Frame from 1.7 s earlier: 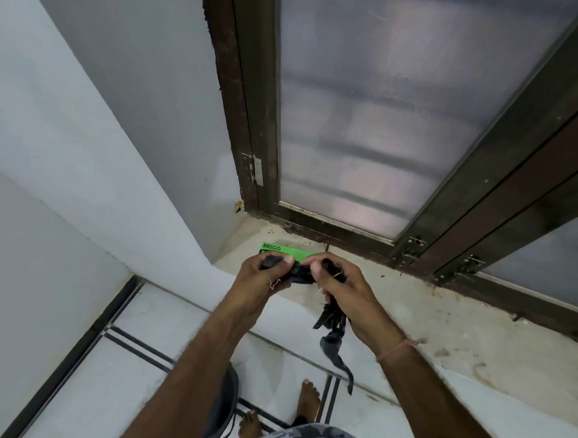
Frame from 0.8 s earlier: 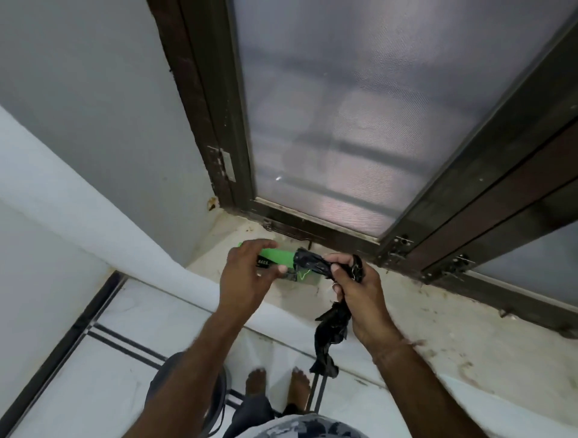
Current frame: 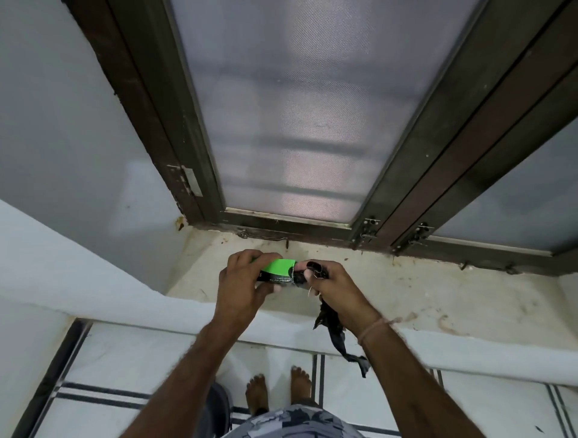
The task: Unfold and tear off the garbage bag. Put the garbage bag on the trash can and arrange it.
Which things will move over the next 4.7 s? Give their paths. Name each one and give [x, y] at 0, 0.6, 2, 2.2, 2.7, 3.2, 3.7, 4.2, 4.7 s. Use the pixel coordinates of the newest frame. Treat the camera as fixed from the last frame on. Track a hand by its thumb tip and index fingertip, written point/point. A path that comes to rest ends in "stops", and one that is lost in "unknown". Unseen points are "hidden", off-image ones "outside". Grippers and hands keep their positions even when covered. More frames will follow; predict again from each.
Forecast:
green and black garbage bag box: [274, 270] [267, 265] [257, 272] [245, 277] stops
black garbage bag: [332, 323] [320, 322] [299, 315] [284, 323] outside outside outside outside outside
left hand: [278, 287]/[279, 256] [274, 276]/[266, 249] [275, 284]/[255, 263] [292, 303]/[277, 298] [246, 399]/[256, 400] outside outside outside outside
right hand: [307, 272]/[297, 267] [313, 260]/[308, 262] [306, 266]/[288, 272] [301, 276]/[277, 275] outside/[247, 409] outside outside outside outside

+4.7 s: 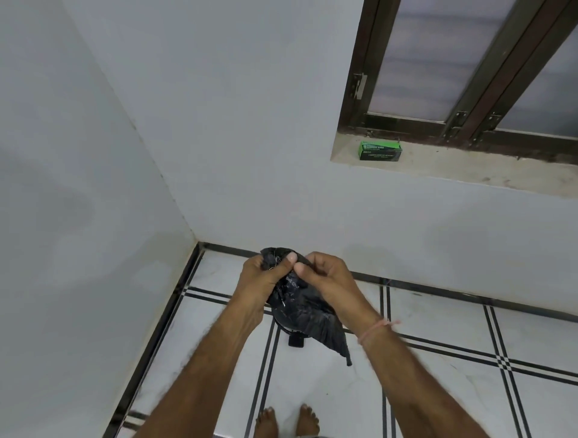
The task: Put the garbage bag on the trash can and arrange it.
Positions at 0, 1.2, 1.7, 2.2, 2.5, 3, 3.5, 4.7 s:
black garbage bag: [302, 302] [295, 292] [295, 290] [313, 287] [313, 296] [314, 294] [331, 308] [324, 301]
left hand: [297, 257]/[296, 262] [238, 254]/[233, 248] [242, 251]/[248, 264] [300, 269]/[303, 280] [302, 274]/[311, 279] [298, 260]/[310, 269] [326, 272]/[322, 272] [318, 285]/[313, 281]
right hand: [295, 262]/[298, 273] [316, 277]/[327, 294] [327, 291]/[328, 298] [328, 273]/[322, 269] [329, 278]/[322, 276] [326, 279]/[325, 283] [321, 266]/[316, 279] [339, 249]/[343, 258]

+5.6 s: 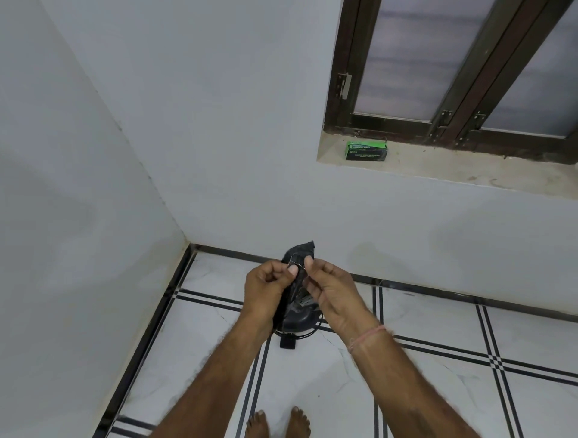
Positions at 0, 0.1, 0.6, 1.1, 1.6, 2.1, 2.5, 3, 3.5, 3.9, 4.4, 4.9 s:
black garbage bag: [297, 286] [296, 288] [294, 285] [290, 293] [289, 297] [263, 294] [266, 270] [228, 270] [239, 270] [220, 273] [222, 227] [216, 225]
left hand: [297, 269]/[295, 275] [294, 267]/[295, 276] [292, 268]/[299, 274] [283, 268]/[292, 276] [262, 271]/[276, 273] [226, 265]/[242, 265] [227, 274]/[238, 282] [169, 243]/[180, 245] [180, 253]/[198, 274] [150, 254]/[155, 253] [168, 196]/[194, 202] [156, 181]/[191, 195]
right hand: [304, 261]/[302, 266] [299, 267]/[301, 273] [306, 263]/[296, 270] [297, 275]/[297, 276] [317, 268]/[307, 272] [270, 285]/[273, 296] [306, 234]/[298, 228] [275, 256]/[268, 256] [298, 240]/[297, 233] [286, 256]/[279, 250] [275, 194]/[272, 193] [254, 191]/[258, 182]

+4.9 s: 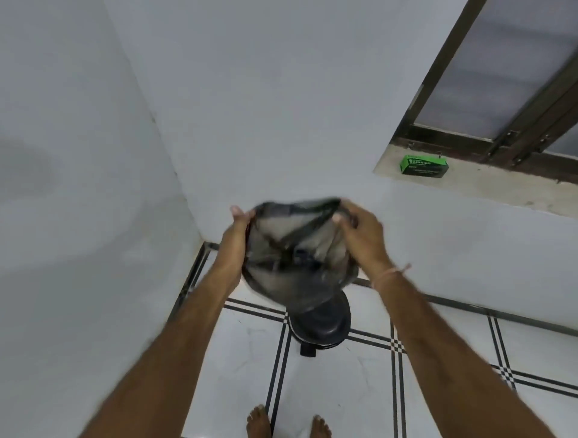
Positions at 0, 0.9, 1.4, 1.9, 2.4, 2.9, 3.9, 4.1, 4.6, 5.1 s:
black garbage bag: [299, 252] [290, 267] [319, 279] [323, 303] [319, 299] [320, 301] [320, 306] stops
left hand: [242, 203]/[271, 216] [229, 219]/[256, 225] [286, 255]/[298, 266] [301, 279]/[311, 286] [299, 288]/[300, 283] [294, 289]/[299, 297] [291, 317]/[293, 319] [294, 321]/[295, 322] [289, 330]/[292, 326] [295, 317]/[294, 318]
right hand: [340, 215]/[341, 204] [341, 242]/[348, 231] [353, 276]/[357, 272] [355, 291]/[351, 292] [346, 297]/[344, 289] [341, 304]/[345, 311] [346, 334]/[343, 331] [343, 332]/[338, 332] [325, 343]/[321, 339] [329, 345]/[328, 340]

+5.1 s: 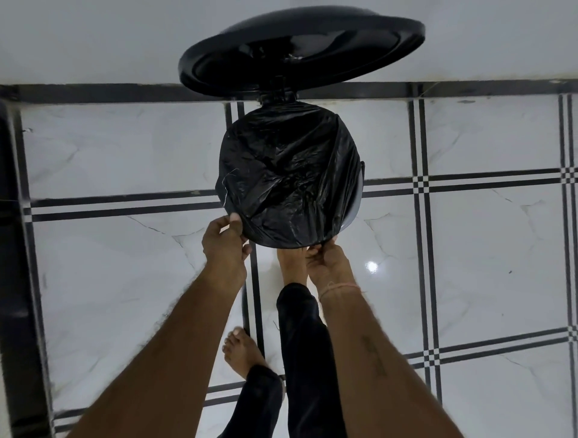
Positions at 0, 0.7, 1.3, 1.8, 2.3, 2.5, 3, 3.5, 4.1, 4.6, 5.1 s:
left hand: [236, 215]/[238, 217] [237, 221]/[238, 223] [235, 220]/[238, 224] [231, 216]/[243, 219] [237, 222]/[247, 226] [230, 222]/[243, 225] [212, 152]/[220, 165] [218, 130]/[227, 149] [216, 149]/[233, 164] [212, 150]/[227, 178] [213, 149]/[226, 181]
right hand: [323, 237]/[320, 233] [355, 217]/[351, 227] [356, 197]/[346, 204] [360, 197]/[345, 203] [349, 206]/[333, 209] [359, 194]/[344, 200] [350, 128]/[343, 149] [326, 108]/[325, 124] [280, 150]/[283, 135] [262, 179]/[261, 163] [254, 182]/[246, 163]

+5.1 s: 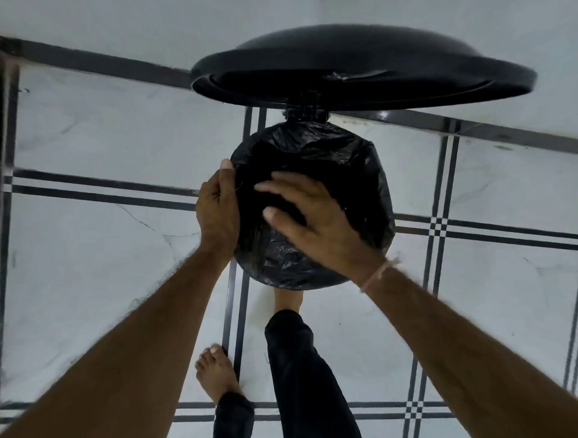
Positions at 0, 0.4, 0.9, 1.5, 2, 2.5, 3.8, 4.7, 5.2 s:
black garbage bag: [312, 204] [310, 202] [310, 204] [310, 207] [298, 206] [304, 204] [306, 206] stops
left hand: [226, 162]/[234, 199] [227, 162]/[228, 199] [228, 163]/[230, 200] [226, 163]/[232, 198] [224, 164]/[239, 196] [224, 164]/[234, 200] [226, 163]/[236, 201] [231, 159]/[240, 197] [284, 115]/[278, 133]
right hand: [266, 214]/[261, 188] [280, 228]/[276, 216] [262, 263]/[271, 236] [248, 196]/[243, 186] [301, 183]/[302, 160] [307, 177]/[313, 163] [368, 140]/[371, 156] [362, 166]/[360, 174] [345, 130]/[347, 138]

